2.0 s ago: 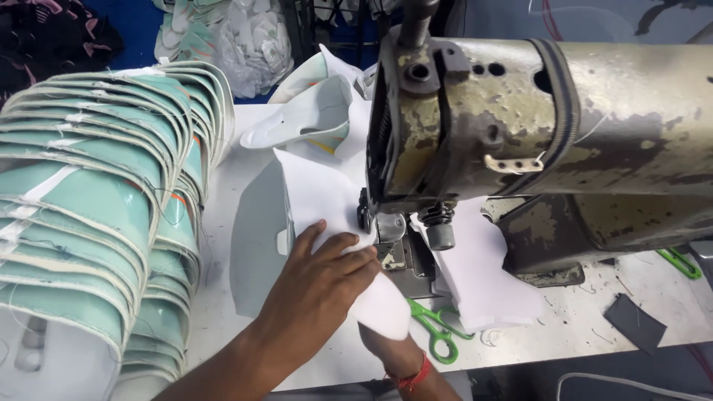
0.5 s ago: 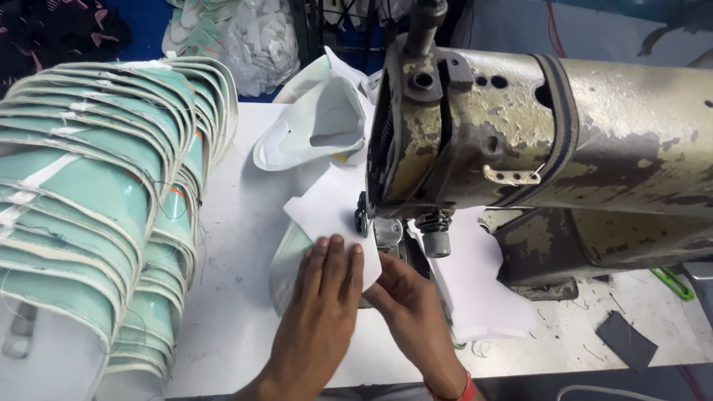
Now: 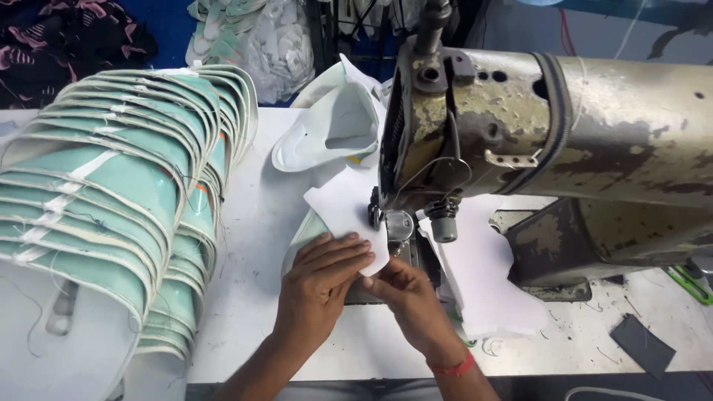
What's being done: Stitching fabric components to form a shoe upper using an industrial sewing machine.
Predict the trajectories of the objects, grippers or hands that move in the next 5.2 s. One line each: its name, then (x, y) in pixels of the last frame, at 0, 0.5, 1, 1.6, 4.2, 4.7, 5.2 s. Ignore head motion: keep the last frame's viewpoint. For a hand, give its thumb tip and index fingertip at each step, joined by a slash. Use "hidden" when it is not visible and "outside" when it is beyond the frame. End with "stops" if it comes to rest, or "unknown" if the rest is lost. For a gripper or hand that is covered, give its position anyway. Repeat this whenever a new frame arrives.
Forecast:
mint shoe upper with white lining: (334, 228) (329, 237) (326, 217) (311, 215) (330, 198) (329, 158) (331, 171)
left hand: (357, 270)/(371, 254) (365, 277)/(381, 266) (369, 286)/(370, 260) (338, 215)/(324, 200) (333, 209)/(303, 170) (342, 190)/(351, 139) (315, 303)/(315, 295)
right hand: (367, 279)/(362, 268) (388, 289)/(373, 285) (389, 278)/(379, 291) (375, 243)/(355, 256) unknown

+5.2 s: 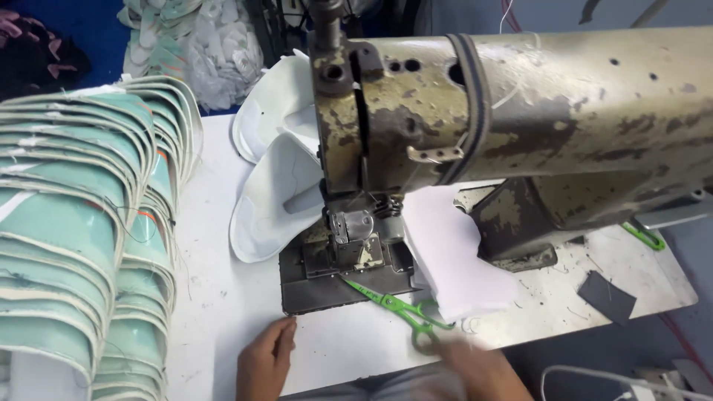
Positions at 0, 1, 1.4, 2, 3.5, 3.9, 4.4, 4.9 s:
mint and white shoe upper: (42, 368) outside outside hidden (226, 327) (216, 335) (242, 312) (253, 287)
white fabric lining piece: (451, 254) (451, 254) (451, 254) (412, 265) outside outside outside (306, 385)
left hand: (294, 327)/(293, 318) outside outside unknown

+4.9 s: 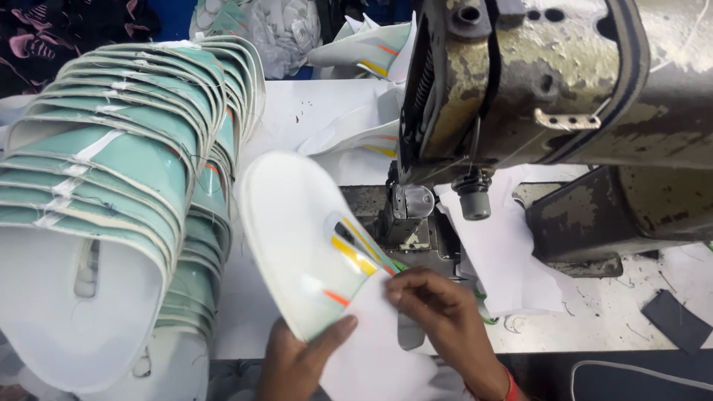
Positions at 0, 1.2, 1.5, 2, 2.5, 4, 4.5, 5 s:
mint and white shoe upper: (312, 245) (360, 157) (361, 157) (321, 200) (325, 205) (312, 216) (399, 289) (400, 299)
white fabric lining piece: (373, 351) (340, 270) (340, 271) (377, 287) (394, 279) (374, 250) (364, 224) (369, 230)
left hand: (348, 323)/(348, 295) (359, 221)/(360, 210) (357, 225)/(351, 214) (369, 260)/(367, 227) (376, 237)/(374, 207) (391, 327)/(394, 280) (395, 288)/(375, 250) (384, 285)/(386, 225)
right hand: (395, 300)/(391, 290) (391, 235)/(382, 260) (386, 240)/(376, 259) (405, 229)/(392, 241) (424, 252)/(417, 262) (474, 366)/(413, 287) (451, 268)/(422, 276) (414, 275)/(419, 300)

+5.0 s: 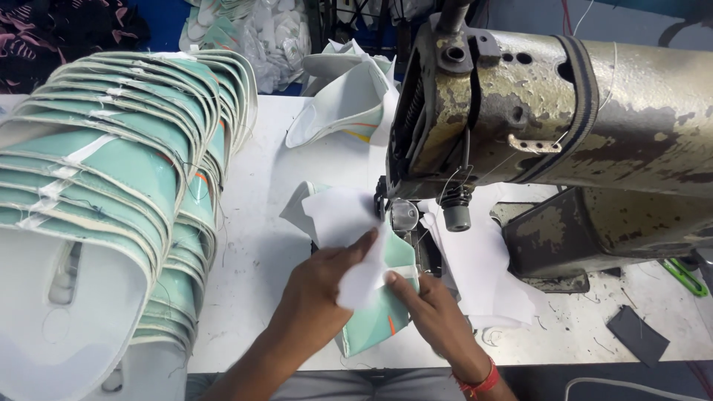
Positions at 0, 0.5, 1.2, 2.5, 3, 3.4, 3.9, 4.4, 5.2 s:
mint and white shoe upper: (379, 299) (304, 222) (308, 205) (280, 218) (278, 222) (294, 250) (319, 261) (310, 251) (313, 235)
white fabric lining piece: (351, 234) (359, 256) (352, 230) (341, 233) (338, 213) (352, 241) (362, 240) (349, 206) (352, 202)
left hand: (364, 284)/(367, 227) (379, 307)/(392, 260) (354, 272)/(379, 235) (357, 275)/(380, 253) (364, 266)/(378, 241) (384, 300)/(389, 266) (405, 300)/(401, 264) (366, 278)/(372, 235) (362, 261)/(377, 244)
right hand: (393, 277)/(397, 302) (407, 291)/(409, 297) (370, 277)/(355, 278) (360, 299)/(361, 270) (353, 287)/(360, 257) (387, 290)/(387, 267) (411, 286)/(414, 246) (378, 271)/(375, 241) (365, 277)/(361, 260)

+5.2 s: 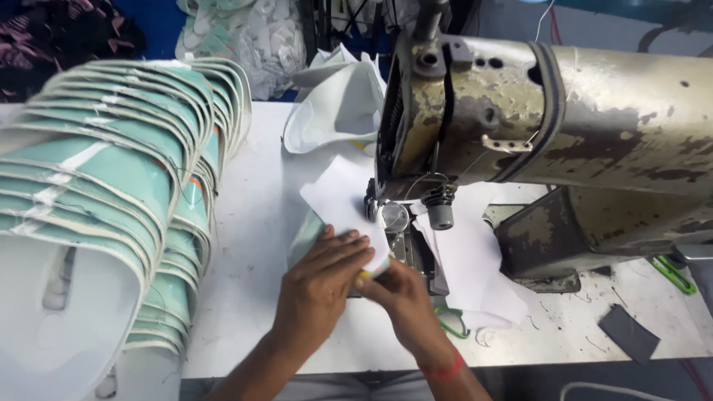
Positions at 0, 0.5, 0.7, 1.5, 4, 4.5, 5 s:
mint and white shoe upper: (306, 239) (309, 257) (308, 260) (316, 247) (331, 250) (334, 173) (334, 135)
white fabric lining piece: (345, 206) (346, 211) (344, 208) (351, 202) (324, 169) (362, 133) (365, 103)
left hand: (355, 265)/(370, 247) (366, 285)/(379, 270) (368, 289)/(377, 272) (340, 221)/(318, 219) (335, 224)/(298, 196) (337, 176)/(336, 132) (308, 288)/(303, 276)
right hand: (359, 281)/(355, 264) (387, 290)/(371, 280) (389, 276)/(375, 291) (378, 253)/(356, 262) unknown

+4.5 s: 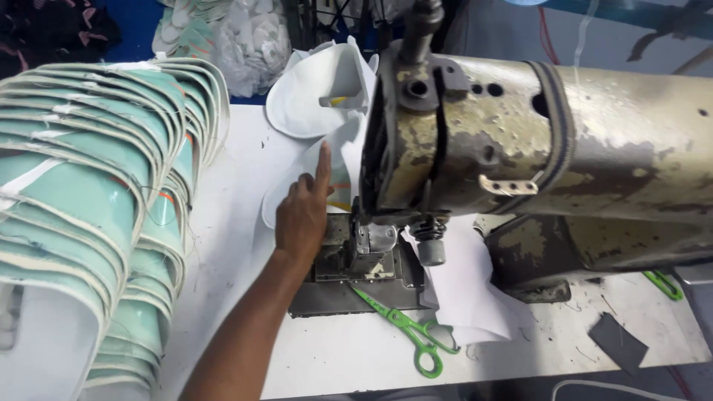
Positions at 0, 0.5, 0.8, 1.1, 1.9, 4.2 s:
mint and white shoe upper: (323, 184) (324, 145) stops
white fabric lining piece: (351, 150) (356, 123) stops
mint and white shoe upper: (42, 334) (42, 334) (42, 334) (42, 334) (42, 334) (300, 346)
white fabric lining piece: (466, 284) (466, 284) (466, 284) (468, 272) (530, 296) (404, 397)
left hand: (326, 190)/(324, 146) (295, 308)/(290, 294) (295, 327)/(292, 320) (294, 327)/(293, 319) (451, 368)/(448, 320) outside/(347, 382)

